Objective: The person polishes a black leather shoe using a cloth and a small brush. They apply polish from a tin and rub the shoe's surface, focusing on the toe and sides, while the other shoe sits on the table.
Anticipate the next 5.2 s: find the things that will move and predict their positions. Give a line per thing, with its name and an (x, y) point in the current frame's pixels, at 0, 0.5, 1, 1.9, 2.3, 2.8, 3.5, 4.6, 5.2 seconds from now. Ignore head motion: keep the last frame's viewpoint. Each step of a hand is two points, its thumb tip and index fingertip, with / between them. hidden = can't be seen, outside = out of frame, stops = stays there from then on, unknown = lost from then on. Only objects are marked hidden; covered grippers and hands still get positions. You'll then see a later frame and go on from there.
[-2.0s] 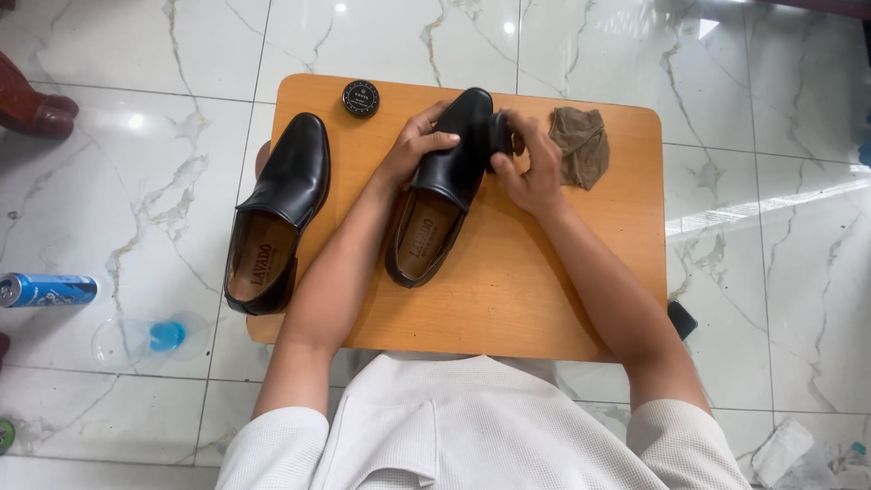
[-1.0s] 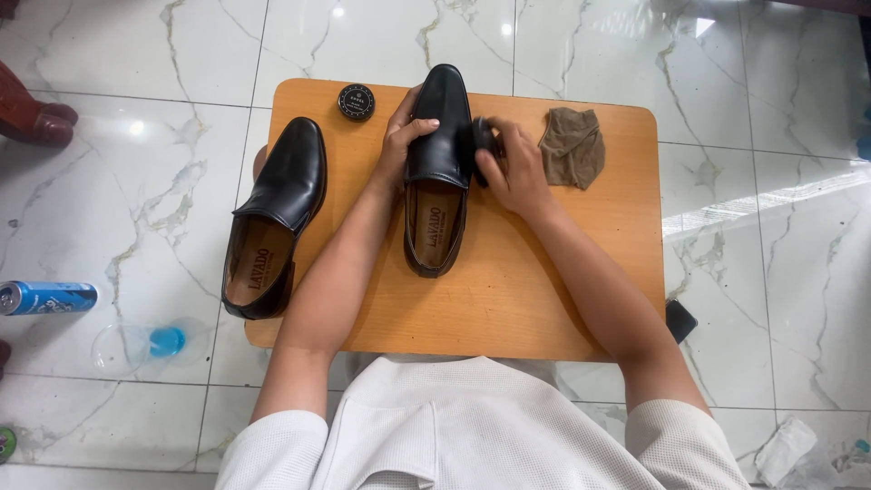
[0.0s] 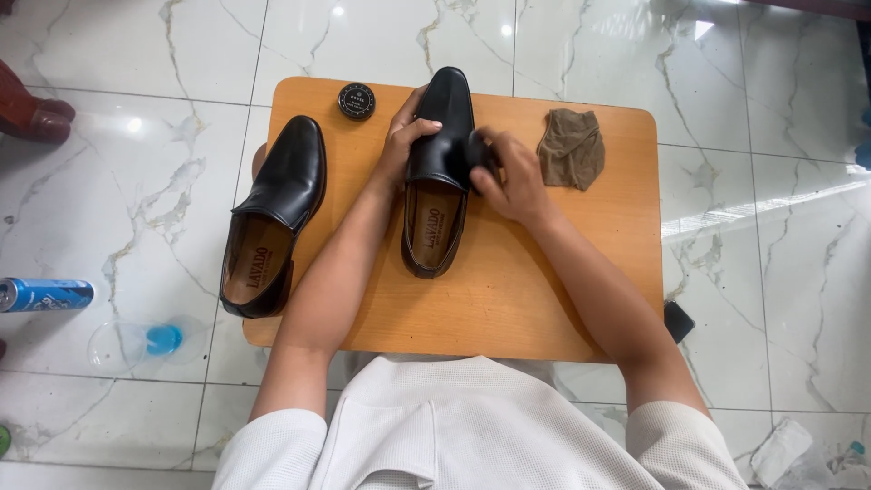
black leather loafer: (438, 171) (438, 175) (441, 180) (446, 193) (453, 208) (472, 199) (467, 195) (454, 191) (456, 191)
small black shoe brush: (480, 158) (489, 134) (489, 139) (487, 135) (501, 129) (515, 126) (499, 126) (496, 121) (490, 137)
left hand: (432, 129)/(440, 86) (437, 132)/(446, 86) (444, 136)/(454, 95) (438, 122)/(457, 127) (455, 135)/(475, 122) (488, 125)/(502, 97) (468, 118)/(484, 93) (465, 115)/(483, 90) (466, 109)/(487, 87)
right hand: (474, 164)/(478, 132) (490, 132)/(501, 108) (480, 139)/(493, 110) (486, 143)/(488, 109) (513, 130)/(509, 100) (534, 121)/(511, 110) (511, 128)/(510, 101) (494, 146)/(513, 88) (489, 162)/(507, 100)

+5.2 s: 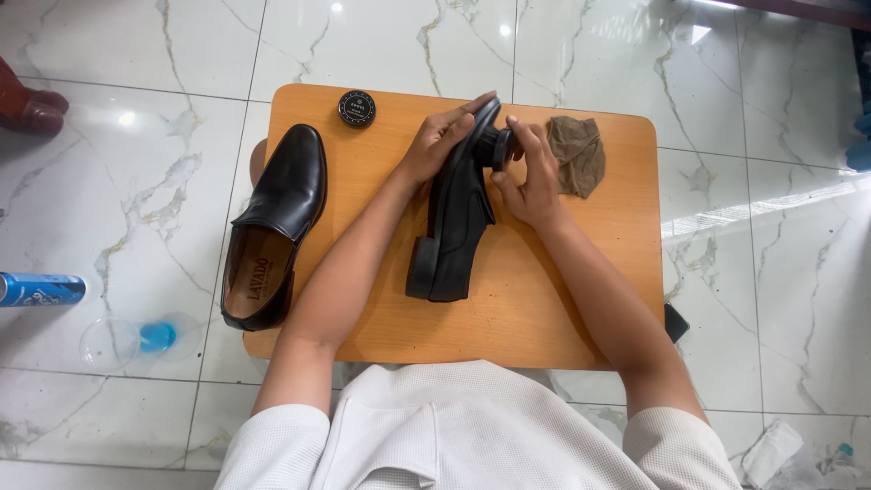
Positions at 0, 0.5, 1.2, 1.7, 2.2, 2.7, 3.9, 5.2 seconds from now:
black leather loafer: (459, 200) (457, 202) (457, 204) (457, 205) (455, 205) (457, 206) (450, 203) (444, 217)
small black shoe brush: (495, 148) (501, 149) (506, 183) (500, 196) (494, 177) (505, 178) (499, 174) (507, 161)
left hand: (471, 118)/(492, 95) (473, 120)/(493, 100) (488, 122)/(498, 102) (488, 124)/(497, 106) (486, 121)/(497, 102) (494, 129)/(499, 110) (489, 126)/(482, 109) (490, 150)/(509, 125)
right hand: (494, 174)/(513, 112) (503, 173)/(500, 116) (502, 183)/(512, 151) (497, 189)/(523, 187) (516, 161)/(510, 173) (503, 172)/(528, 166) (500, 160)/(515, 161) (518, 173)/(525, 163)

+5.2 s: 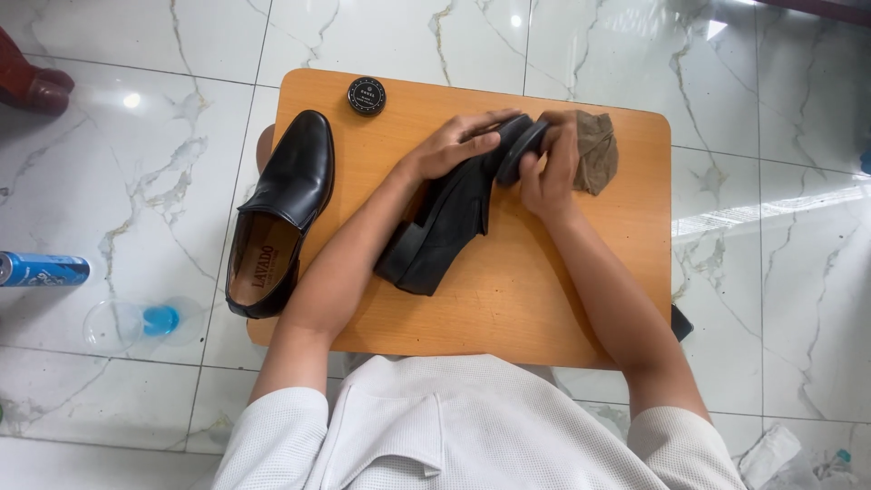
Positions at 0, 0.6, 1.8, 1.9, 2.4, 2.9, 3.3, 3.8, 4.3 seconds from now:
black leather loafer: (452, 207) (464, 205) (469, 203) (468, 202) (465, 202) (467, 201) stops
small black shoe brush: (519, 151) (512, 159) (512, 156) (521, 140) (510, 141) (516, 127) (520, 117) (522, 114) (514, 127)
left hand: (501, 140)/(521, 114) (484, 144)/(514, 109) (485, 129)/(503, 112) (483, 126)/(499, 117) (484, 125)/(500, 121) (486, 114)/(505, 118) (481, 113)/(502, 115) (476, 110)/(502, 108) (476, 113)/(499, 108)
right hand: (530, 163)/(536, 154) (534, 165)/(527, 153) (525, 148)/(530, 156) (537, 125)/(540, 136) (514, 146)/(541, 152) (509, 143)/(539, 158) (506, 149)/(542, 156) (520, 139)/(538, 99) (505, 148)/(532, 103)

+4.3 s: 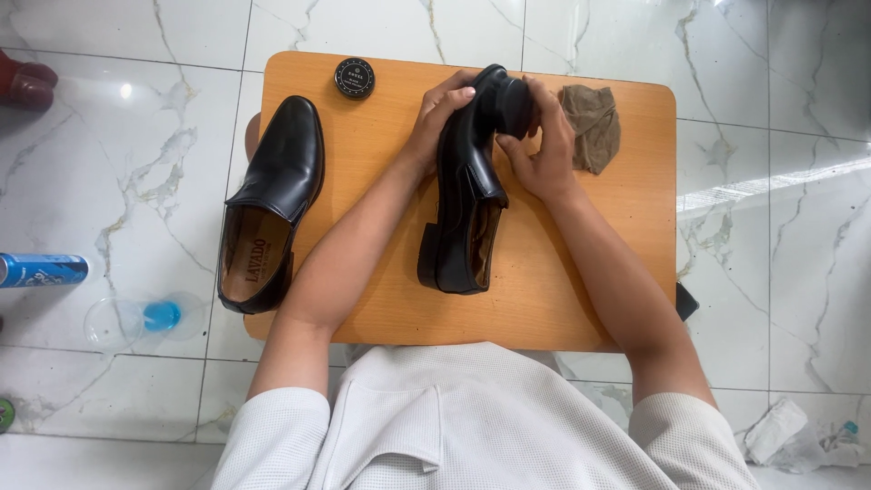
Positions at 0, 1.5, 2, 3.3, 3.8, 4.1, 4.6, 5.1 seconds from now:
black leather loafer: (465, 181) (460, 175) (448, 161) (451, 170) (453, 170) (454, 170) (454, 172) (444, 182)
small black shoe brush: (510, 106) (505, 106) (495, 116) (505, 102) (504, 101) (507, 101) (498, 107) (482, 132)
left hand: (470, 91)/(494, 85) (466, 80)/(481, 101) (434, 69)/(480, 65) (456, 74)/(468, 99) (456, 73)/(467, 97) (457, 73)/(470, 100) (457, 77)/(472, 99) (467, 86)/(479, 101)
right hand: (501, 129)/(528, 80) (491, 130)/(525, 77) (488, 138)/(507, 86) (498, 128)/(525, 76) (498, 125)/(524, 74) (502, 125)/(525, 74) (489, 133)/(512, 77) (474, 165)/(470, 106)

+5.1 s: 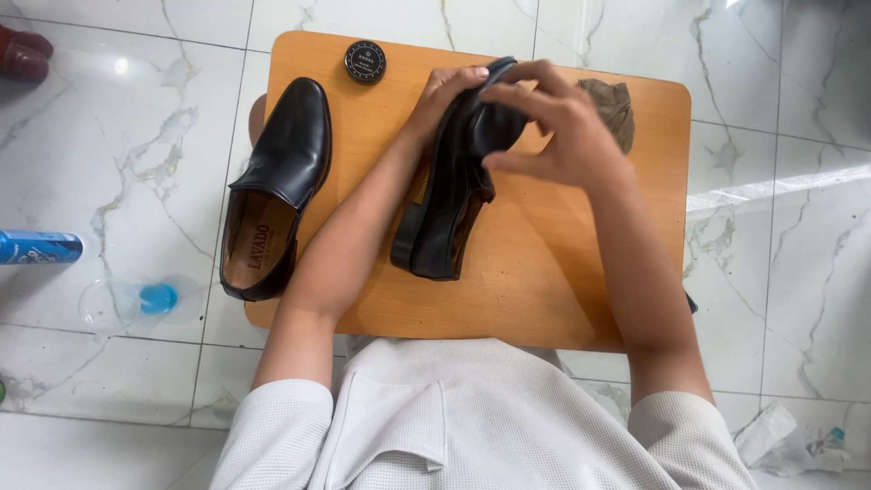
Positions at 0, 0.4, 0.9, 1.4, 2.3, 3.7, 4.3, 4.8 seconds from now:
black leather loafer: (452, 173) (447, 186) (456, 193) (455, 193) (458, 187) (459, 183) (461, 182) (456, 163)
small black shoe brush: (495, 122) (500, 127) (462, 205) (448, 229) (462, 212) (470, 201) (502, 125) (494, 81)
left hand: (481, 74)/(491, 90) (487, 91)/(490, 109) (512, 105)/(527, 90) (515, 104)/(526, 88) (512, 98)/(518, 86) (510, 90)/(516, 78) (499, 76)/(514, 68) (461, 56)/(485, 49)
right hand: (485, 156)/(484, 94) (476, 163)/(479, 90) (455, 253)/(436, 190) (443, 272)/(430, 211) (452, 252)/(455, 188) (464, 250)/(457, 186) (488, 161)/(500, 96) (492, 96)/(507, 50)

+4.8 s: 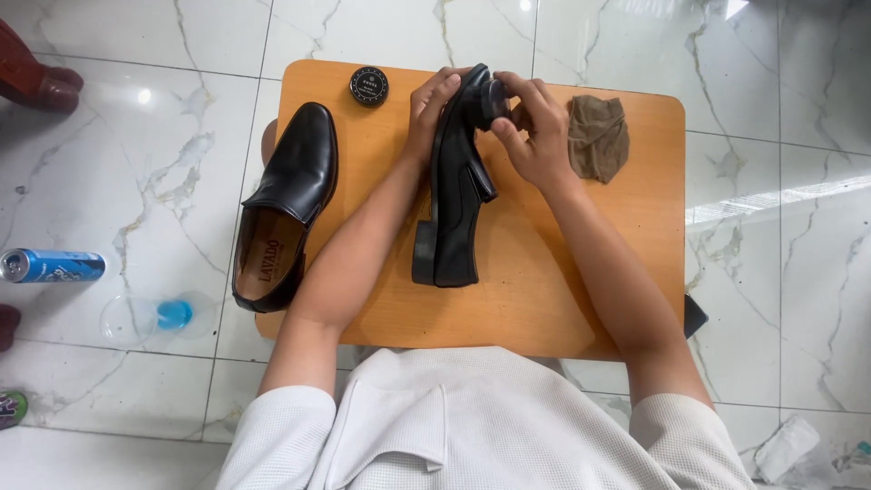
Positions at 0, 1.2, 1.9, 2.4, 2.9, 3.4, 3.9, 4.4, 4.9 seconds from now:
black leather loafer: (456, 181) (458, 159) (456, 167) (457, 175) (468, 176) (486, 176) (475, 121) (482, 140) (485, 151)
small black shoe brush: (487, 103) (504, 115) (500, 124) (490, 141) (504, 133) (524, 108) (520, 108) (477, 164) (495, 143)
left hand: (457, 82)/(479, 76) (459, 89)/(460, 58) (456, 84)/(476, 49) (459, 80)/(488, 60) (467, 85)/(487, 63) (519, 177)/(507, 95) (457, 108)/(464, 73) (481, 111)/(491, 106) (479, 119)/(495, 111)
right hand: (486, 118)/(498, 76) (514, 105)/(514, 107) (492, 127)/(503, 105) (486, 147)/(491, 132) (497, 133)/(508, 120) (541, 95)/(533, 108) (531, 109)/(529, 73) (450, 170)/(461, 149) (477, 135)/(494, 117)

